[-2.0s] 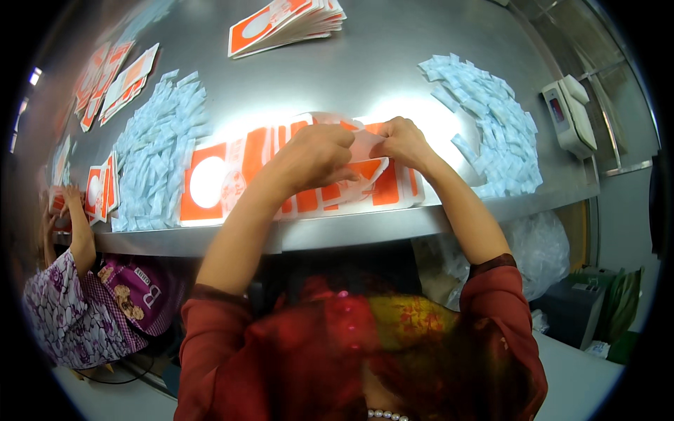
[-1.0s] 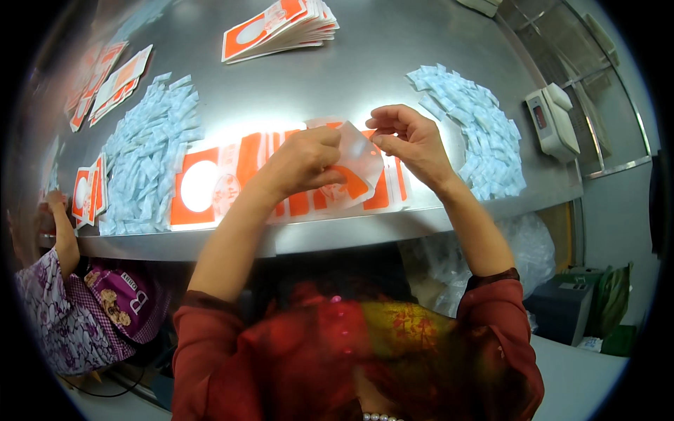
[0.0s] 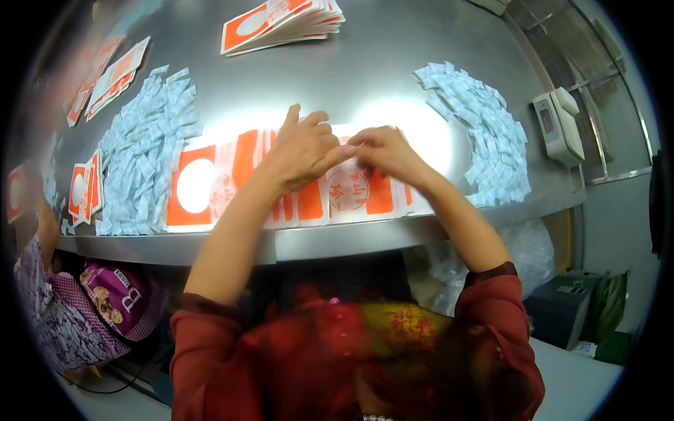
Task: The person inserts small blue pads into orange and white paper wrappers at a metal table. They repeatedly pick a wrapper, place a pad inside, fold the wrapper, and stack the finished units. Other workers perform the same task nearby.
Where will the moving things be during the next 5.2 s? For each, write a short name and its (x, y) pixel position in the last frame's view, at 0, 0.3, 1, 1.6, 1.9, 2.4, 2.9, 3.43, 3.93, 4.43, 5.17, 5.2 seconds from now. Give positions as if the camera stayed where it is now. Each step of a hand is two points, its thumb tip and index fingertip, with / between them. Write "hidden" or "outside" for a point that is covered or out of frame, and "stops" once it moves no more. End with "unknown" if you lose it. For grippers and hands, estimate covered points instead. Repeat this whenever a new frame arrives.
orange and white wrapper: (345, 184) (342, 180) (345, 176) (336, 170) (332, 171) (341, 182) (347, 188) (348, 179) (347, 178) (332, 177) stops
small blue pad: hidden hidden hidden hidden hidden hidden hidden hidden hidden (416, 100) (367, 157) (368, 159)
left hand: (347, 153)/(328, 154) (333, 153)/(325, 149) (339, 141)/(344, 116) (330, 136)/(324, 130) (337, 131)/(334, 111) (362, 154)/(376, 145) (356, 163)/(359, 164) (355, 165)/(357, 159) (354, 178)/(347, 164) (342, 182)/(326, 167) stops
right hand: (356, 153)/(353, 152) (387, 138)/(391, 125) (387, 134)/(380, 127) (370, 168)/(376, 168) (377, 156)/(388, 167) (372, 146)/(375, 157) (366, 155)/(373, 168) (380, 145)/(389, 154) (380, 156)/(382, 158) (409, 101)/(412, 101) (376, 135)/(377, 125) (377, 139)/(377, 128)

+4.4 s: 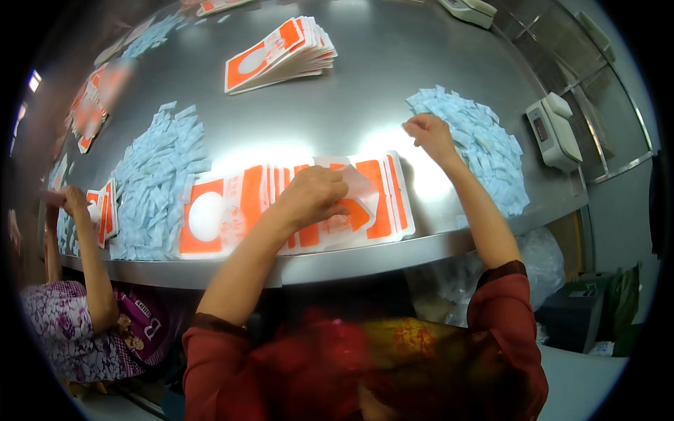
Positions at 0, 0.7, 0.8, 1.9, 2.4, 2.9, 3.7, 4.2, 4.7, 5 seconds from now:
orange and white wrapper: (335, 208) (336, 209) (336, 210) (309, 224) (305, 231) (305, 231) (305, 231) (305, 231) hidden hidden
orange and white wrapper: (373, 218) (373, 218) (373, 218) (373, 218) (346, 207) (336, 217) (334, 200) (340, 210) (344, 202) (338, 213)
small blue pad: (410, 128) (365, 189) (366, 190) hidden hidden hidden hidden hidden hidden hidden
left hand: (345, 212)/(328, 200) (345, 214)/(327, 198) (345, 214)/(327, 198) (347, 187)/(318, 194) (334, 181)/(336, 169) (344, 169)/(341, 164) (330, 166)/(328, 138) (345, 192)/(363, 176) (348, 187)/(368, 171) (348, 190)/(361, 178)
right hand: (403, 130)/(406, 129) (372, 168)/(372, 158) (372, 172)/(373, 161) (355, 178)/(355, 184) (377, 168)/(379, 151) (378, 157)/(378, 163) (368, 178)/(379, 188) (359, 195)/(368, 204) (361, 204)/(372, 205) (350, 194)/(363, 203)

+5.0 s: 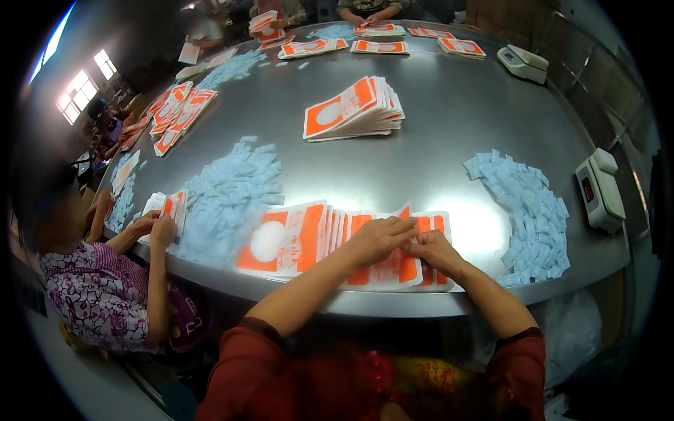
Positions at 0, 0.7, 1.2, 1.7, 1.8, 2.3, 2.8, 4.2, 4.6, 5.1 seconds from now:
orange and white wrapper: (385, 259) (383, 254) (387, 259) (389, 254) (387, 252) (381, 251) (385, 250) (390, 248) (354, 265) (346, 261)
orange and white wrapper: hidden hidden hidden hidden hidden hidden (411, 265) (411, 265) (369, 268) (370, 253)
left hand: (400, 241)/(413, 232) (400, 240)/(412, 228) (397, 250)/(406, 245) (391, 246)/(394, 244) (393, 247)/(396, 244) (395, 261)/(383, 251) (393, 257)/(375, 253) (404, 248)/(404, 213) (406, 240)/(394, 237) (360, 221)/(362, 219)
right hand: (401, 245)/(411, 255) (409, 241)/(420, 252) (409, 253)/(413, 257) (417, 239)/(426, 244) (412, 240)/(421, 246) (411, 247)/(418, 249) (468, 179)/(466, 170) (415, 241)/(405, 234) (382, 247)/(376, 244) (407, 233)/(410, 235)

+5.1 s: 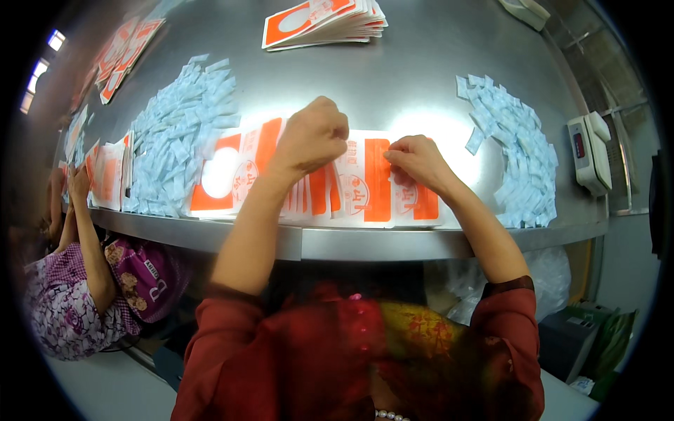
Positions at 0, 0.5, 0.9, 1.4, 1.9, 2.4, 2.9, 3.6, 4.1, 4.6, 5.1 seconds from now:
orange and white wrapper: (351, 181) (354, 185) (354, 185) (354, 185) (356, 186) (355, 178) (359, 192) (354, 189) (361, 193) (362, 182) (355, 177)
left hand: (335, 140)/(337, 137) (307, 124)/(314, 123) (347, 144)/(355, 143) (362, 154)/(366, 143) (362, 145)/(361, 129) (365, 141)/(372, 115) (381, 164)/(397, 149) (387, 149)/(396, 140) (382, 157)/(382, 154) (378, 167)/(379, 157) (377, 174)/(364, 164)
right hand: (391, 155)/(394, 159) (403, 161)/(412, 138) (390, 168)/(399, 138) (398, 137)/(406, 129) (388, 163)/(394, 172) (395, 156)/(401, 166) (395, 151)/(399, 166) (398, 144)/(393, 148) (395, 158)/(402, 165) (392, 157)/(392, 164) (397, 154)/(404, 162)

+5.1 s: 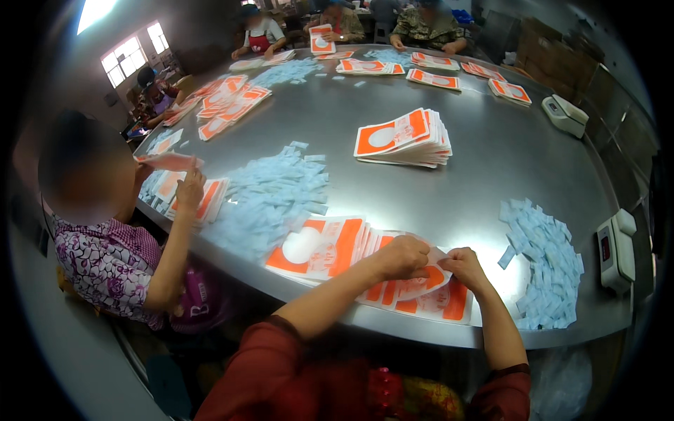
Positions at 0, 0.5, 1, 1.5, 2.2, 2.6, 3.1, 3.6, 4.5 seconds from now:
orange and white wrapper: (409, 272) (413, 270) (415, 262) (417, 249) (403, 252) (403, 243) (404, 245) (397, 246) (395, 250)
left hand: (425, 275)/(417, 266) (419, 276)/(409, 263) (423, 267)/(408, 247) (428, 241)/(425, 232) (408, 244)/(403, 235) (408, 232)/(407, 225) (407, 236)/(406, 228) (405, 239)/(405, 230) (408, 248)/(406, 234)
right hand: (443, 263)/(448, 270) (515, 230)/(517, 238) (503, 248)/(510, 245) (508, 272)/(516, 270) (486, 302)/(494, 298) (486, 300)/(490, 299) (483, 297)/(486, 298) (481, 302)/(483, 300) (475, 303)/(480, 302)

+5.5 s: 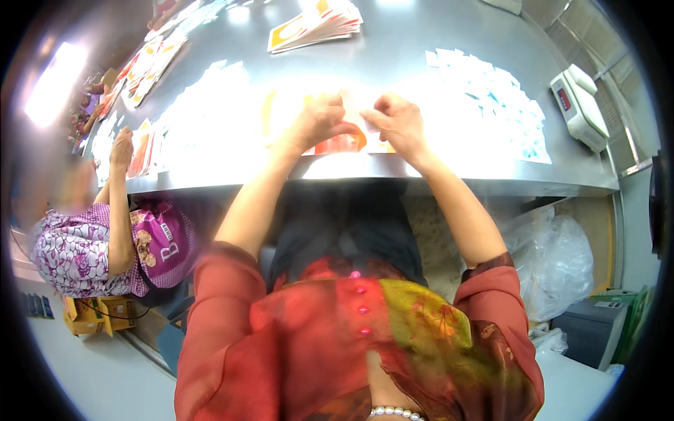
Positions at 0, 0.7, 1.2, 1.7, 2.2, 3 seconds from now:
orange and white wrapper: (335, 124) (340, 127) (366, 98) (361, 92) hidden hidden
orange and white wrapper: (361, 136) (361, 136) (346, 133) (331, 130) (319, 128) (351, 98)
left hand: (355, 130)/(333, 121) (358, 130)/(346, 120) (384, 120)/(386, 104) (379, 122)/(383, 106) (358, 128)/(358, 116) (337, 124)/(320, 115)
right hand: (368, 113)/(376, 116) (365, 112)/(371, 111) (384, 97)/(378, 97) (387, 111)/(387, 120) (371, 114)/(375, 123) (355, 90)/(366, 120)

